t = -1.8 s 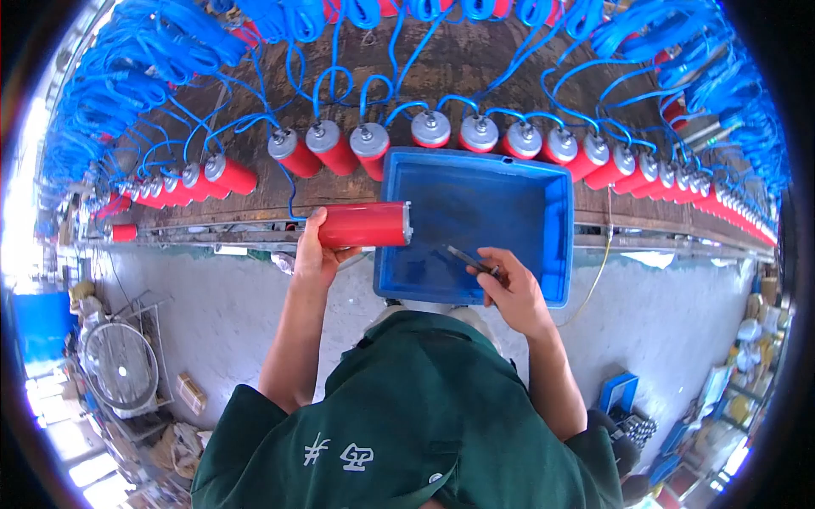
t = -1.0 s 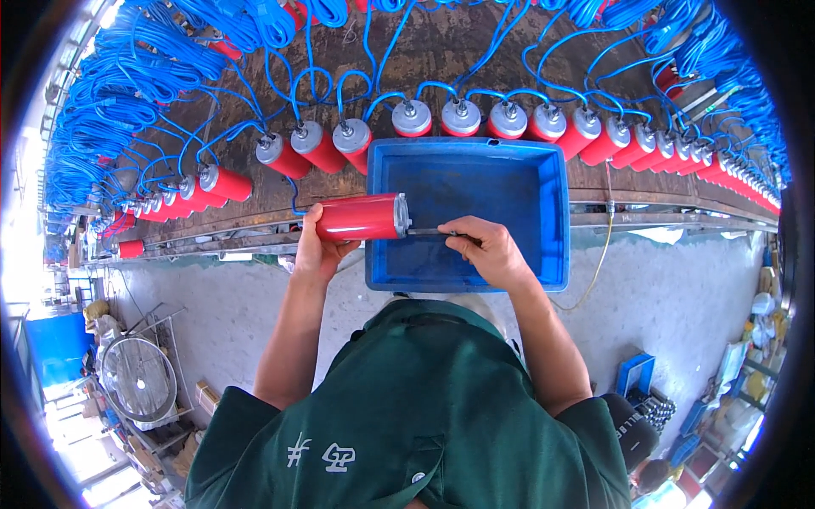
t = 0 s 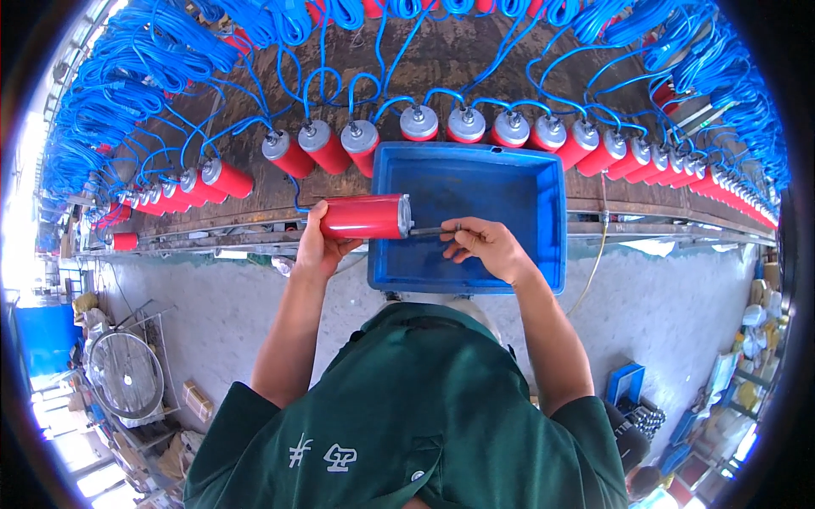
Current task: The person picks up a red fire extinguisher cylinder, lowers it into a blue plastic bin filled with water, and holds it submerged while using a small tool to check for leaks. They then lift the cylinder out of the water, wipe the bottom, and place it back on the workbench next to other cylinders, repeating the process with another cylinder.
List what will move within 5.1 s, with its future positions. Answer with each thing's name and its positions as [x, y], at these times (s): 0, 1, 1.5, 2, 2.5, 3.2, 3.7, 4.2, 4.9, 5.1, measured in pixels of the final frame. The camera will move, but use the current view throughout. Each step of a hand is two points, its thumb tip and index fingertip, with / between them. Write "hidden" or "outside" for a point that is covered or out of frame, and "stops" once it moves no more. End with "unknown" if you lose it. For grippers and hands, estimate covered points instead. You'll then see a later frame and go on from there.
red cylinder with grey cap and blue cable: [364, 216] [366, 218] [367, 220] [368, 218] [382, 214] [388, 211] [388, 211] [385, 210] [362, 213] [358, 212]
metal T-handle valve tool: [438, 230] [441, 229] [442, 234] [444, 226] [453, 230] [457, 231] [459, 229] [453, 224] [437, 225] [430, 223]
left hand: [322, 199]/[347, 202] [323, 203]/[348, 203] [324, 203]/[346, 202] [324, 201]/[346, 201] [341, 198]/[356, 197] [344, 195]/[356, 197] [344, 195]/[360, 198] [341, 193]/[359, 199] [319, 199]/[338, 198] [313, 200]/[331, 200]
right hand: [459, 233]/[444, 225] [458, 216]/[455, 222] [471, 215]/[468, 216] [466, 219]/[459, 229] [468, 231]/[460, 218] [470, 216]/[464, 223] [466, 219]/[468, 237] [467, 235]/[465, 217] [603, 211]/[607, 209] [597, 210]/[602, 204]

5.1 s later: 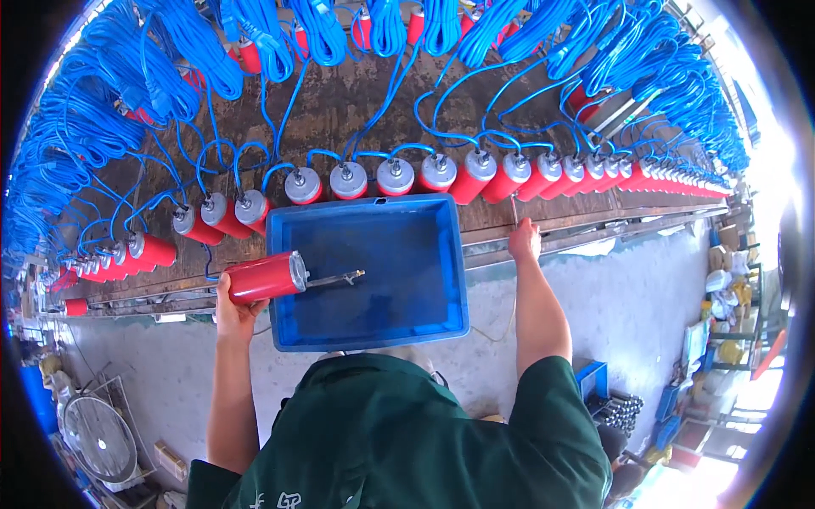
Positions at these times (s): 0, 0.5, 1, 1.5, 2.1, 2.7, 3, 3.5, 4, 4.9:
red cylinder with grey cap and blue cable: [265, 277] [268, 277] [266, 277] [264, 278] [264, 279] [326, 269] [361, 264] [347, 257] [343, 271] [343, 271]
metal T-handle valve tool: [335, 279] [337, 279] [333, 280] [326, 280] [328, 281] [391, 278] [419, 270] [409, 262] [402, 289] [402, 289]
air gun with yellow hose: [518, 227] [518, 267] [402, 303] [384, 302] [384, 305] [528, 284] [526, 282] [522, 226] [520, 236] [518, 237]
left hand: [222, 271]/[241, 267] [224, 271]/[246, 267] [229, 268]/[253, 265] [229, 268]/[255, 265] [228, 268]/[253, 264] [300, 252]/[295, 251] [337, 242]/[332, 246] [327, 269]/[327, 265] [334, 286]/[330, 274] [354, 309]/[355, 292]
right hand: [516, 232]/[521, 225] [518, 246]/[521, 222] [393, 259]/[385, 267] [380, 256]/[368, 263] [377, 260]/[367, 265] [514, 278]/[514, 296] [524, 290]/[521, 280] [521, 240]/[516, 218] [516, 258]/[516, 240] [462, 286]/[469, 264]

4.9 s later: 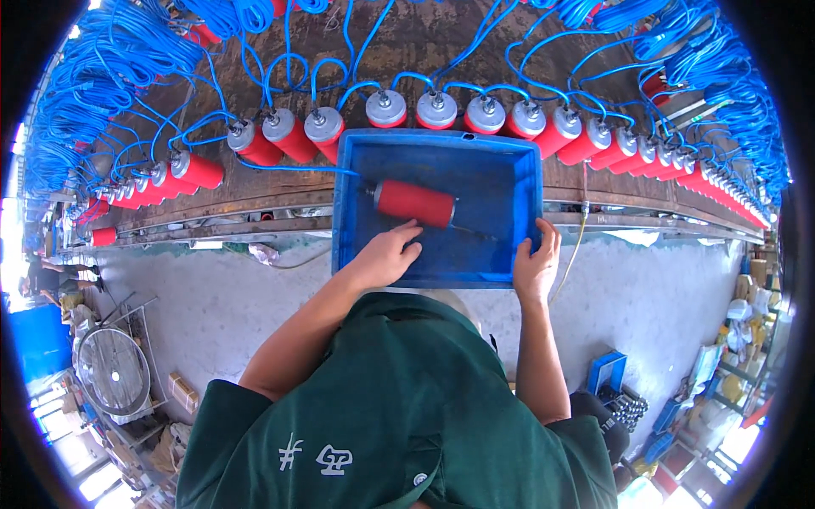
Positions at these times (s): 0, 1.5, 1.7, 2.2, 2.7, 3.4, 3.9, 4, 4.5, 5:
red cylinder with grey cap and blue cable: [414, 204] [414, 204] [414, 204] [414, 204] [416, 204] [415, 204] [399, 198] [393, 199] [346, 206] [334, 213]
metal T-handle valve tool: [475, 232] [475, 232] [475, 232] [475, 232] [475, 232] [466, 232] [459, 233] [455, 232] [418, 223] [410, 226]

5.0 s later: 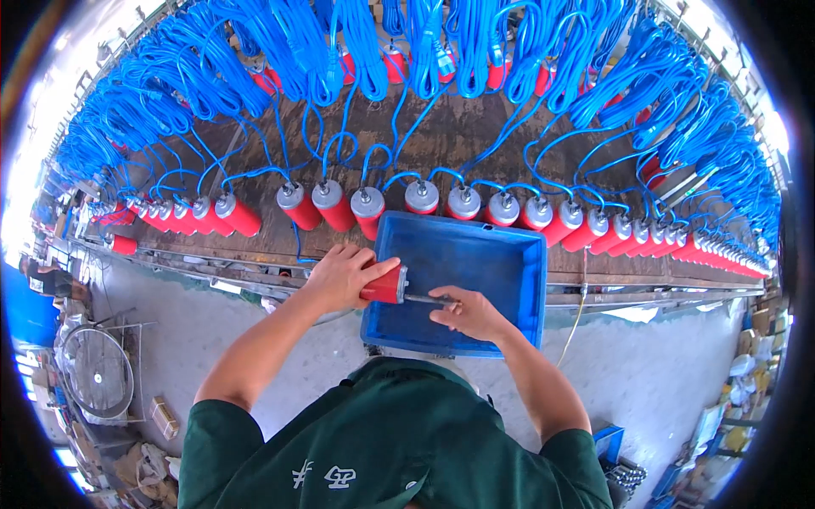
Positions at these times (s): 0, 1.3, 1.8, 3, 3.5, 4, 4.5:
metal T-handle valve tool: [432, 300] [429, 297] [429, 297] [428, 303] [427, 303] [431, 275] [431, 286]
left hand: [365, 301]/[397, 259] [366, 298]/[400, 258] [365, 301]/[400, 258] [368, 300]/[406, 265] [367, 300]/[406, 266] [368, 303]/[408, 266] [349, 285]/[348, 279]
right hand: [439, 309]/[434, 296] [444, 308]/[452, 304] [450, 296]/[435, 292] [424, 308]/[430, 305] [423, 309]/[432, 307] [412, 279]/[420, 273] [403, 300]/[415, 283]

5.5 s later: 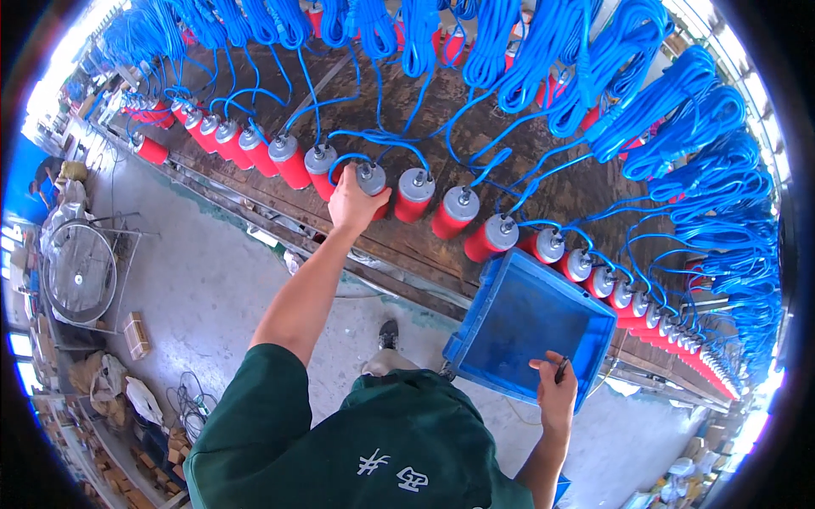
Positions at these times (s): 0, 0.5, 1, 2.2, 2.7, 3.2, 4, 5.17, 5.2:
red cylinder with grey cap and blue cable: [414, 195] [414, 195] [414, 195] [434, 268] [454, 301] [448, 296] [453, 302] stops
metal T-handle valve tool: [560, 370] [547, 370] [551, 364] [538, 358] [533, 356] [525, 343] [511, 333] stops
left hand: [389, 192]/[355, 165] [387, 186]/[354, 158] [383, 187]/[352, 156] [440, 272]/[405, 235] [428, 272]/[434, 276] [420, 270]/[429, 276] [427, 270]/[437, 275] stops
right hand: [547, 360]/[549, 354] [532, 361]/[533, 357] [537, 358]/[537, 357] [546, 369]/[545, 362] [542, 366]/[540, 356] [530, 353]/[532, 342] [536, 325]/[524, 323] [528, 335]/[522, 337] [531, 334]/[525, 333]

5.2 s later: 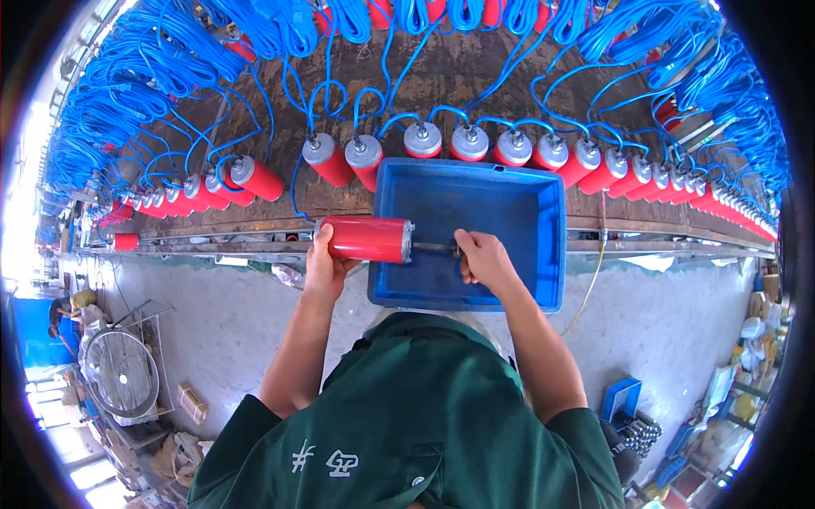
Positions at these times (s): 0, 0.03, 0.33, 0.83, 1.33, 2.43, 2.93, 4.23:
metal T-handle valve tool: [438, 247] [437, 248] [438, 244] [438, 245] [439, 242] [436, 242] [437, 243] [422, 239]
air gun with yellow hose: [604, 230] [604, 230] [604, 230] [604, 230] [604, 230] [604, 230] [604, 230] [620, 236]
left hand: [324, 223]/[347, 221] [324, 222]/[346, 221] [324, 223]/[346, 221] [324, 222]/[346, 222] [324, 224]/[345, 222] [324, 222]/[346, 221] [324, 222]/[343, 221] [310, 221]/[324, 220]
right hand: [457, 239]/[458, 245] [459, 237]/[459, 239] [459, 233]/[457, 233] [461, 229]/[460, 242] [454, 245]/[453, 243] [442, 251]/[447, 232] [446, 250]/[451, 230] [608, 233]/[608, 230]

